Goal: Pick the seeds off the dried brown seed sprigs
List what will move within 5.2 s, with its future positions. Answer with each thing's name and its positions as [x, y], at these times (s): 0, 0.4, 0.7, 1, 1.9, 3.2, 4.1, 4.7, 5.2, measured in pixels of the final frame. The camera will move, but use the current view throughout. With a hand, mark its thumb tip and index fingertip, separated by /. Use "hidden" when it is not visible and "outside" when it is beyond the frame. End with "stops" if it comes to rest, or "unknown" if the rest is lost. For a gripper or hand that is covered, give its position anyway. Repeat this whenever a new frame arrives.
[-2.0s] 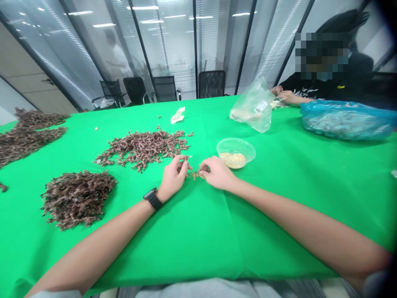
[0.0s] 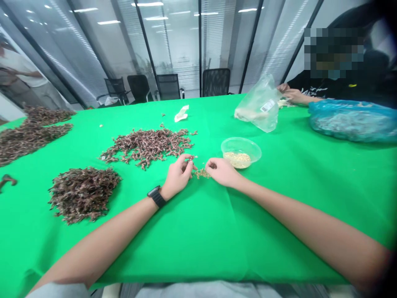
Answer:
dried brown seed sprig: [189, 161] [190, 162] [190, 163] [189, 162] [191, 163] [196, 166] stops
left hand: [194, 162]/[193, 159] [195, 162]/[195, 161] [197, 162]/[195, 162] [196, 160]/[193, 161] [198, 163]/[194, 162] [201, 169]/[197, 175] [198, 171]/[193, 177] stops
right hand: [208, 169]/[208, 172] [203, 167]/[203, 170] [203, 168]/[202, 172] [202, 168]/[202, 171] [204, 166]/[204, 169] [202, 161]/[203, 168] [202, 163]/[202, 166] [201, 167]/[199, 168] [200, 169]/[199, 171]

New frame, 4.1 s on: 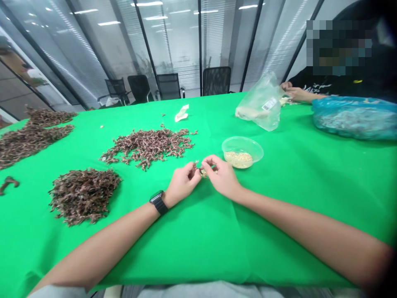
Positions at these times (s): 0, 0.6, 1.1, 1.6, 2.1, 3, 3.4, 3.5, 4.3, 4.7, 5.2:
right hand: [203, 164]/[203, 166] [202, 168]/[200, 169] [201, 170]/[200, 172] [202, 172]/[201, 174] [200, 170]/[200, 173] stops

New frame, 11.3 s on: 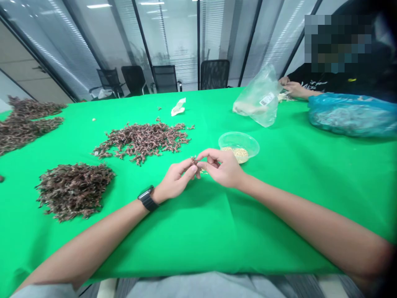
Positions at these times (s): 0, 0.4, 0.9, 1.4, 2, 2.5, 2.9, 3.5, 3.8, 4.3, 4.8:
right hand: [199, 164]/[197, 162] [199, 164]/[200, 166] [195, 165]/[201, 170] [197, 166]/[200, 168] [198, 166]/[199, 166] [197, 164]/[197, 165] [197, 166]/[200, 170] [198, 167]/[201, 167] [200, 164]/[201, 165] [199, 166]/[201, 171] [196, 167]/[203, 171]

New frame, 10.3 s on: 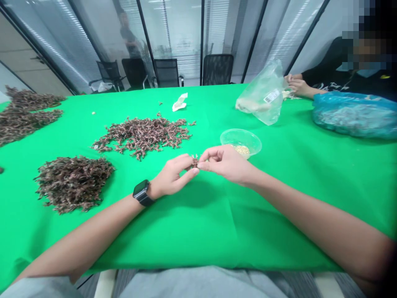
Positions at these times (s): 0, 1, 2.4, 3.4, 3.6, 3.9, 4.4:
dried brown seed sprig: [194, 162] [195, 163] [192, 160] [194, 164] [190, 158] [187, 156] [187, 155]
left hand: [198, 172]/[195, 175] [198, 174]/[196, 174] [198, 167]/[194, 170] [197, 169]/[199, 166] [193, 163]/[194, 159] [190, 160]/[191, 157] [193, 157]/[192, 158]
right hand: [196, 166]/[202, 168] [196, 165]/[202, 169] [201, 160]/[202, 161] [199, 160]/[198, 158] [202, 158]/[200, 154] [206, 165]/[205, 166] [202, 161]/[204, 161]

